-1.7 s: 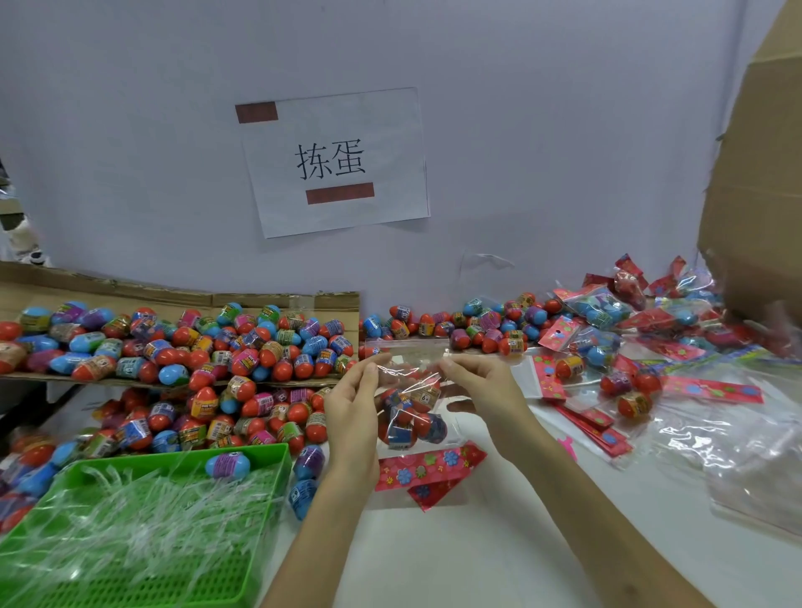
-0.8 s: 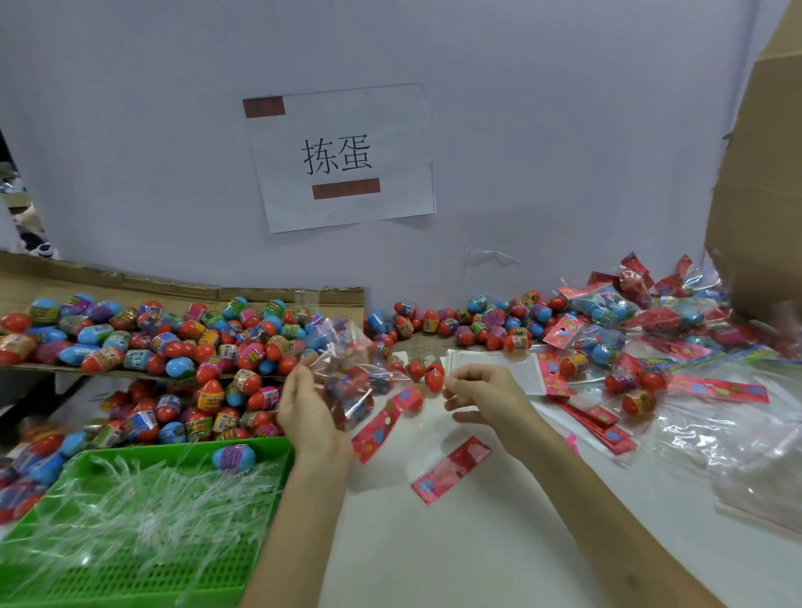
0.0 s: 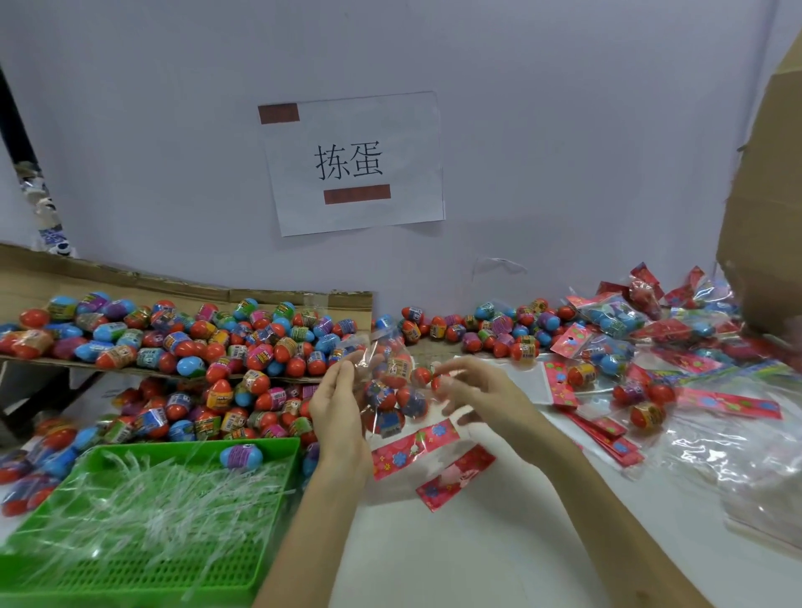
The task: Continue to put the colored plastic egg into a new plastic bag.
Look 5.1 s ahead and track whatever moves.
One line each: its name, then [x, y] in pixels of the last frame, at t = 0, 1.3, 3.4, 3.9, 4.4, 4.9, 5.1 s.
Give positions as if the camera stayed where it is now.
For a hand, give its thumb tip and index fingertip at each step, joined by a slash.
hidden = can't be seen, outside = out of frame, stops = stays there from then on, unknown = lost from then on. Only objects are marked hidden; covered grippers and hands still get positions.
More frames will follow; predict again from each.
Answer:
clear bag of red and blue eggs with red header: [395, 401] [434, 440] [409, 422] [422, 422] [427, 417] [440, 411] [438, 409]
left hand: [350, 360]/[361, 349] [423, 375]/[450, 361] [375, 379]/[381, 363] [383, 372]/[401, 366] [384, 372]/[396, 363] [418, 378]/[424, 362] [408, 377]/[424, 359]
right hand: [438, 379]/[434, 376] [434, 370]/[436, 369] [432, 353]/[437, 340] [448, 379]/[443, 381] [445, 372]/[441, 368] [456, 366]/[447, 355] [453, 368]/[439, 361]

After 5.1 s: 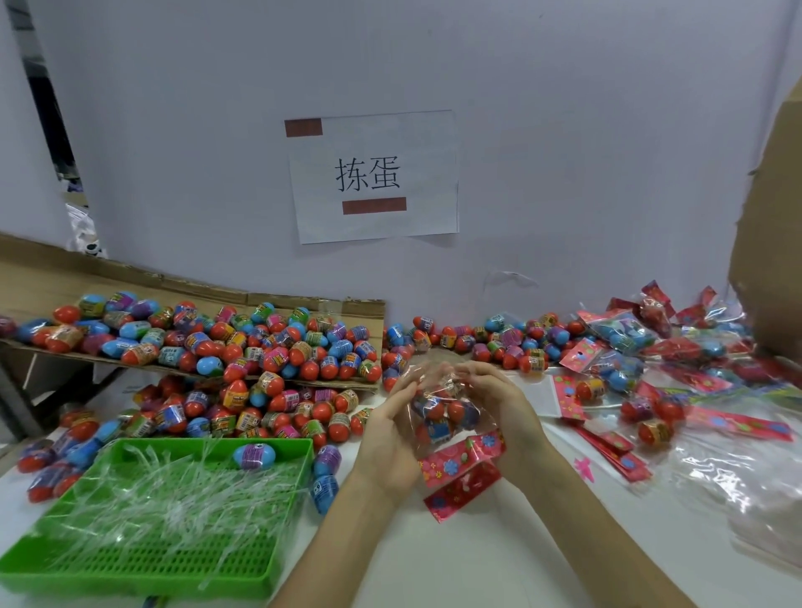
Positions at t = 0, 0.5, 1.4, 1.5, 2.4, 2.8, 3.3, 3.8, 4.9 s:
clear bag of red and blue eggs with red header: [447, 416] [450, 415] [459, 420] [461, 421] [471, 416] [457, 406] [452, 391] [448, 404] [455, 409]
left hand: [420, 384]/[435, 367] [419, 384]/[433, 359] [420, 395]/[422, 408] [422, 397]/[425, 410] [451, 412]/[436, 397] [434, 396]/[437, 393] [429, 396]/[437, 383] [454, 391]/[437, 385] [453, 409]/[447, 390]
right hand: [463, 377]/[450, 370] [469, 370]/[453, 352] [484, 388]/[486, 396] [485, 390]/[489, 399] [496, 367]/[501, 389] [459, 385]/[479, 382] [475, 371]/[457, 344] [463, 387]/[459, 358] [470, 382]/[464, 375]

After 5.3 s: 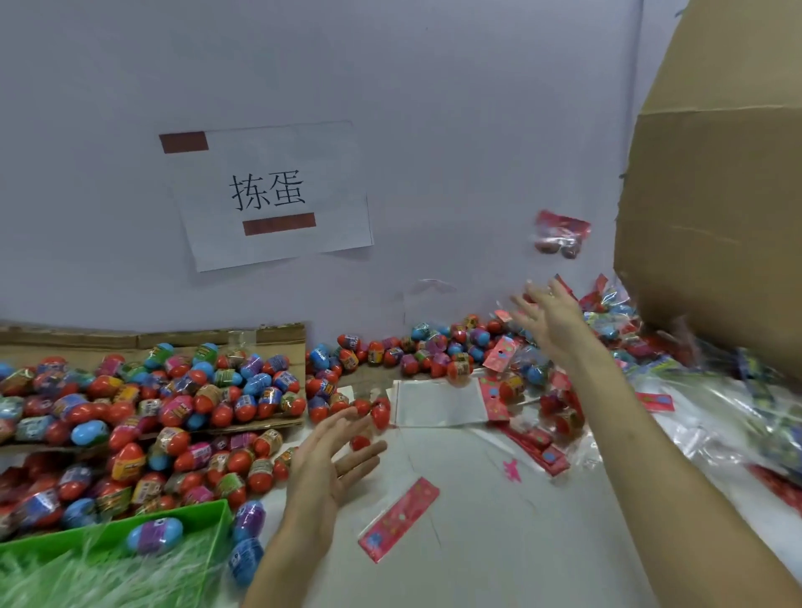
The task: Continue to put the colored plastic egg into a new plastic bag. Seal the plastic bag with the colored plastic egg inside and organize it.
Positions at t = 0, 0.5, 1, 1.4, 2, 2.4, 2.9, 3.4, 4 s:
clear plastic bag with red header: hidden hidden [430, 387] [386, 418] [317, 414] [333, 412] [329, 418] [333, 378] [337, 393]
red plastic egg with yellow label: hidden hidden hidden hidden [369, 434] [381, 424] [388, 420] [391, 423] [406, 424]
left hand: [352, 415]/[354, 406] [352, 433]/[368, 425] [358, 435]/[377, 428] [356, 399]/[367, 414] [314, 402]/[322, 412] [307, 396]/[326, 428] [351, 407]/[338, 439] [377, 407]/[373, 402] [334, 401]/[352, 414]
right hand: [526, 287]/[538, 282] [446, 412]/[447, 394] [458, 391]/[451, 390] [424, 396]/[418, 387] [353, 437]/[350, 422] [393, 404]/[376, 419] [358, 410]/[357, 411] [372, 403]/[362, 405] [387, 391]/[373, 401]

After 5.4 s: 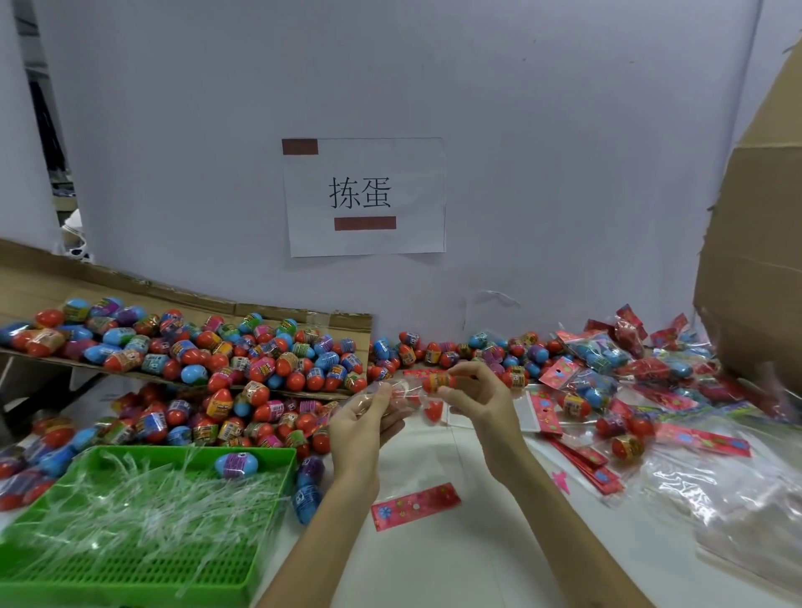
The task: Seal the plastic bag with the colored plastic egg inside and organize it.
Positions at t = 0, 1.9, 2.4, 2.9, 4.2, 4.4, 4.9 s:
clear plastic bag with red header: [401, 392] hidden hidden [398, 421] [414, 407] [406, 407] [389, 399]
red plastic egg with yellow label: [435, 382] hidden hidden [430, 427] hidden hidden [395, 414]
handful of red plastic eggs: hidden hidden [327, 417] [407, 337] [456, 420] [453, 414] [429, 413]
right hand: [434, 388]/[446, 374] [324, 438]/[325, 409] [316, 429]/[324, 412] [403, 332]/[395, 318] [451, 397]/[440, 404] [453, 395]/[448, 394] [441, 417]/[427, 404]

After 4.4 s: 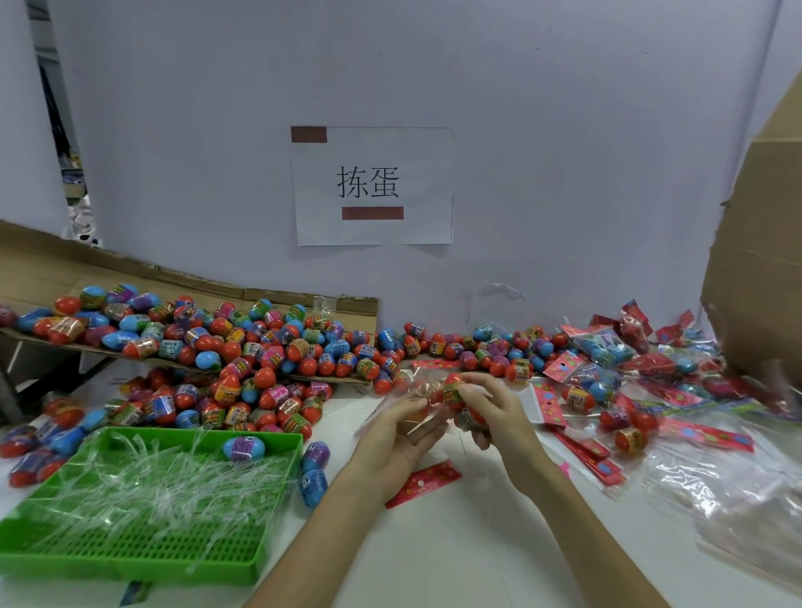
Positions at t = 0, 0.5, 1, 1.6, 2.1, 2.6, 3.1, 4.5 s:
clear plastic bag with red header: [411, 396] [395, 387] [397, 386] [403, 391] [400, 387] [387, 384] [432, 378] [437, 425]
handful of red plastic eggs: [459, 404] [434, 403] [433, 400] [432, 397] [413, 387] [394, 380] [440, 373] [440, 423]
left hand: [430, 406]/[429, 388] [431, 406]/[441, 402] [431, 407]/[443, 402] [433, 406]/[436, 398] [437, 404]/[449, 397] [422, 397]/[432, 392] [402, 369]/[427, 368] [419, 378]/[427, 366]
right hand: [459, 385]/[454, 384] [447, 407]/[433, 393] [446, 404]/[454, 391] [450, 395]/[460, 385] [451, 399]/[436, 396] [427, 406]/[436, 424] [485, 394]/[483, 403] [460, 384]/[452, 386]

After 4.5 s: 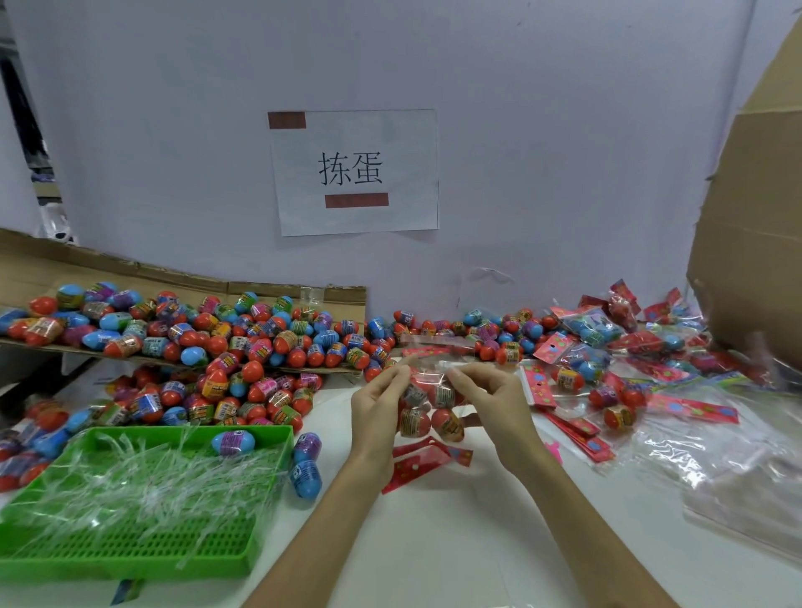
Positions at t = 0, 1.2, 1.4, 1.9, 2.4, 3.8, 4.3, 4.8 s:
clear plastic bag with red header: [427, 411] [425, 417] [432, 431] [446, 444] [451, 444] hidden hidden [421, 421]
handful of red plastic eggs: [430, 409] [428, 416] [436, 429] [447, 441] [452, 442] hidden hidden [419, 416]
left hand: [408, 366]/[416, 353] [393, 375]/[403, 362] [413, 379]/[426, 364] [430, 388]/[448, 371] [428, 398]/[454, 383] unknown
right hand: [449, 369]/[441, 372] [456, 377]/[463, 369] [453, 380]/[456, 365] [439, 381]/[439, 369] [447, 380]/[450, 381] [52, 537]/[108, 472] [231, 379]/[214, 387] [406, 320]/[396, 310]

